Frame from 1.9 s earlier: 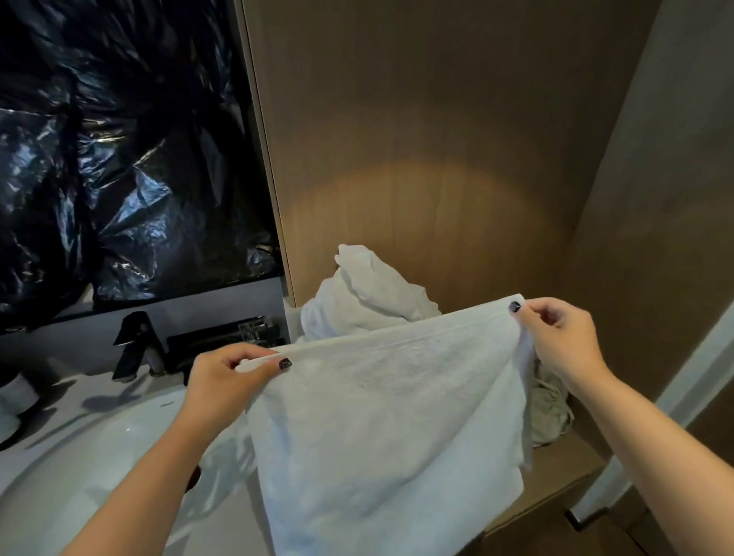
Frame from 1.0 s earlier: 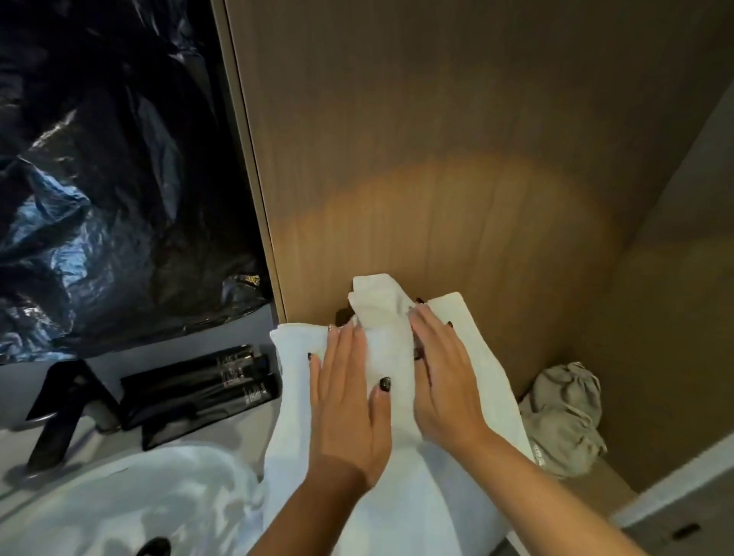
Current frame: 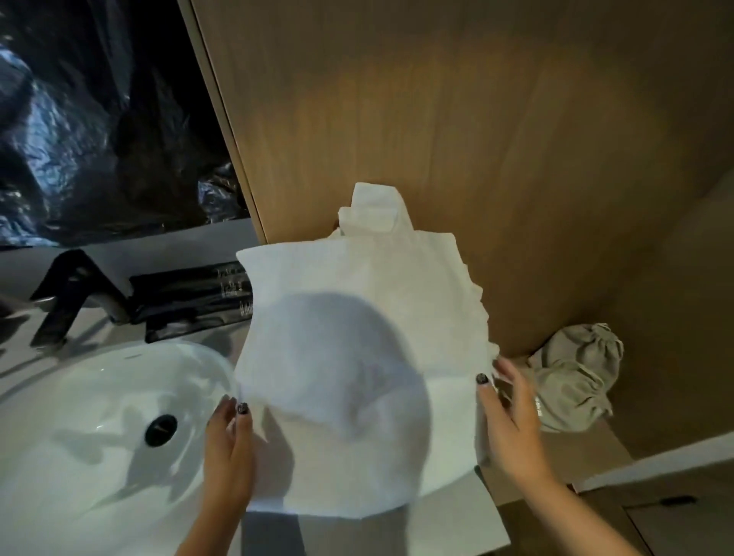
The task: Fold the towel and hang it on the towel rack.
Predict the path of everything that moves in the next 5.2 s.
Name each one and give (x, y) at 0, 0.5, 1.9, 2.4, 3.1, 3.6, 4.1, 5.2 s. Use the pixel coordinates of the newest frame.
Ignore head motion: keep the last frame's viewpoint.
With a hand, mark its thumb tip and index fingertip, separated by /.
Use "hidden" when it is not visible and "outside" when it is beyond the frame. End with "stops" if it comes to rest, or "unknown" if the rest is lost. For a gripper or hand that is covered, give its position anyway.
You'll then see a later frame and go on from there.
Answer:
white towel: (361, 373) (369, 366) outside outside outside outside outside outside
left hand: (246, 409)/(231, 396) (247, 465)/(243, 471) outside outside outside unknown
right hand: (472, 377)/(483, 358) (492, 442)/(503, 431) outside outside outside unknown

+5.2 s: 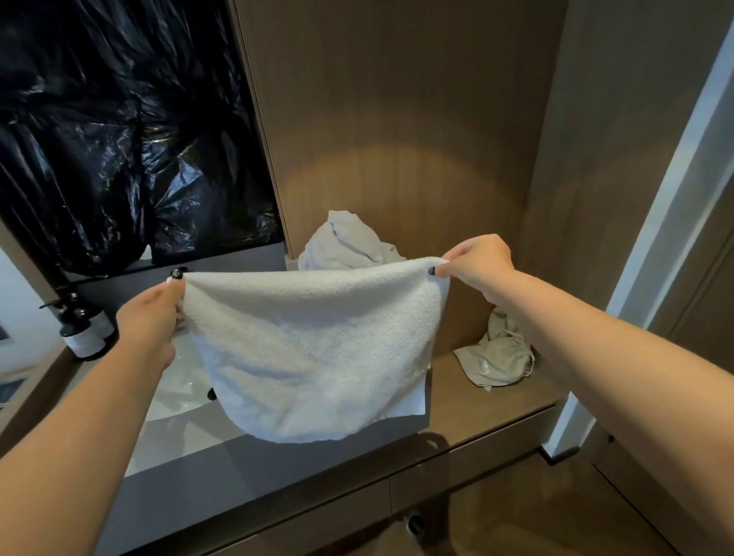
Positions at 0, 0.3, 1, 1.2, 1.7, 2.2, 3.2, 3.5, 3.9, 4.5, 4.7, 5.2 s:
white towel: (319, 346) (329, 360) (335, 263) (336, 271) (340, 275) (341, 283) (315, 261) (313, 285) (272, 272) (274, 392) (276, 385) (296, 393)
left hand: (188, 279)/(191, 287) (204, 307)/(201, 296) (242, 211)/(242, 215) (274, 228)/(258, 226) (320, 245)/(313, 233) (287, 244)/(281, 250) (201, 214)/(206, 233) (199, 230)/(201, 247) (158, 257)/(173, 265) (174, 398)/(182, 402) (182, 368)/(191, 378) (226, 369)/(224, 385)
right hand: (436, 265)/(443, 262) (448, 274)/(452, 280) (408, 183)/(410, 182) (386, 210)/(395, 200) (360, 235)/(359, 226) (369, 221)/(371, 227) (395, 183)/(403, 190) (382, 203)/(392, 208) (387, 243)/(386, 241) (389, 398)/(383, 387) (384, 361)/(381, 350) (371, 350)/(369, 348)

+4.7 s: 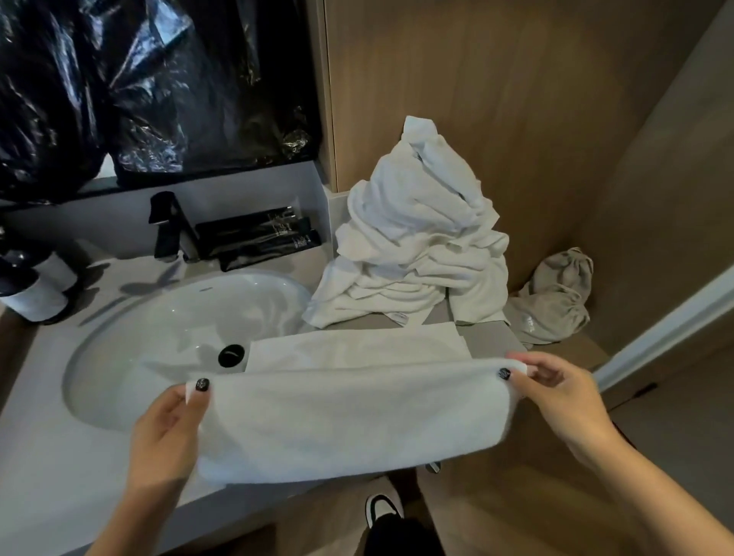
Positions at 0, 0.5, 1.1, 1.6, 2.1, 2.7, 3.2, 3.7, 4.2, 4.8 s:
white towel: (356, 410) (356, 399) (356, 395) (353, 386) (357, 391) (346, 378) (336, 414) (332, 414) (357, 351) (391, 414)
left hand: (204, 380)/(219, 394) (251, 348)/(251, 368) (266, 346)/(271, 332) (248, 325)/(248, 328) (270, 332)/(267, 337) (240, 313)/(244, 312) (264, 361)/(262, 375) (262, 355)/(256, 368) (222, 304)/(210, 315) (252, 363)/(244, 381)
right hand: (508, 374)/(506, 359) (451, 332)/(450, 330) (441, 334)/(441, 318) (444, 324)/(442, 323) (439, 336)/(447, 317) (468, 337)/(466, 327) (456, 378)/(457, 375) (453, 389)/(448, 382) (535, 357)/(536, 344) (517, 341)/(516, 328)

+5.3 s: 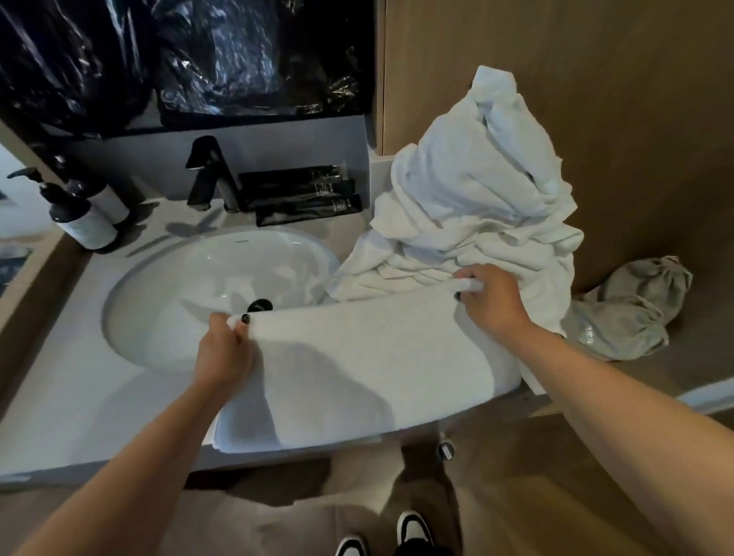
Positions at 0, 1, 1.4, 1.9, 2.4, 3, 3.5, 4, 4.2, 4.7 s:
left hand: (238, 322)/(233, 331) (299, 381)/(278, 343) (329, 352)/(316, 316) (277, 373)/(260, 336) (280, 442)/(316, 391) (245, 381)/(236, 385) (246, 355)/(235, 359) (238, 381)/(224, 387) (244, 382)/(220, 390) (337, 370)/(332, 346)
right hand: (470, 295)/(457, 287) (439, 358)/(462, 315) (356, 354)/(349, 319) (412, 341)/(425, 299) (434, 426)/(397, 367) (483, 380)/(485, 370) (486, 331)/(500, 349) (484, 340)/(501, 353) (482, 339)/(503, 354) (408, 376)/(388, 329)

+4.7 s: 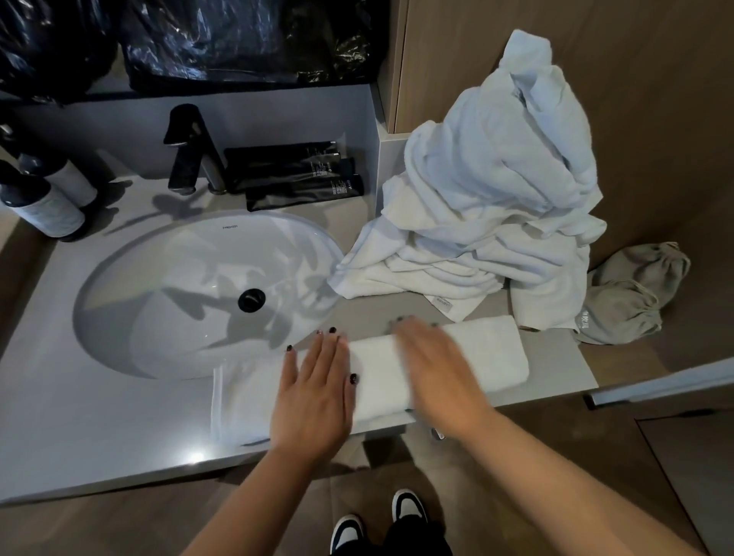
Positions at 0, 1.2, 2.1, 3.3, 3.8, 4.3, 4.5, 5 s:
white towel: (376, 376) (376, 376) (384, 431) hidden hidden hidden hidden hidden
left hand: (348, 376)/(339, 347) (270, 394)/(267, 348) (387, 396)/(382, 383) unknown
right hand: (423, 378)/(401, 328) (451, 359)/(455, 308) (399, 419)/(403, 413) unknown

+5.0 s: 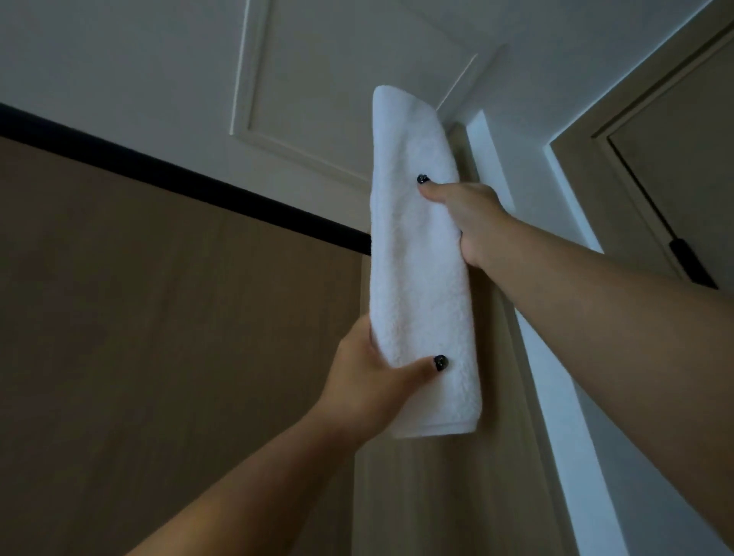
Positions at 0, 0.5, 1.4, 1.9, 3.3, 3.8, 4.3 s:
white towel: (422, 266) (408, 300) (401, 302) (398, 297) stops
left hand: (446, 359)/(409, 314) (422, 365)/(399, 332) (389, 318)/(387, 324) (372, 318)/(385, 324) (407, 300)/(382, 315) (398, 302)/(375, 315) (399, 308)/(368, 321)
right hand: (412, 186)/(421, 194) (399, 218)/(385, 226) (377, 250)/(366, 225) (407, 298)/(431, 255) (407, 285)/(391, 319) (420, 296)/(409, 335) (436, 324)/(437, 354)

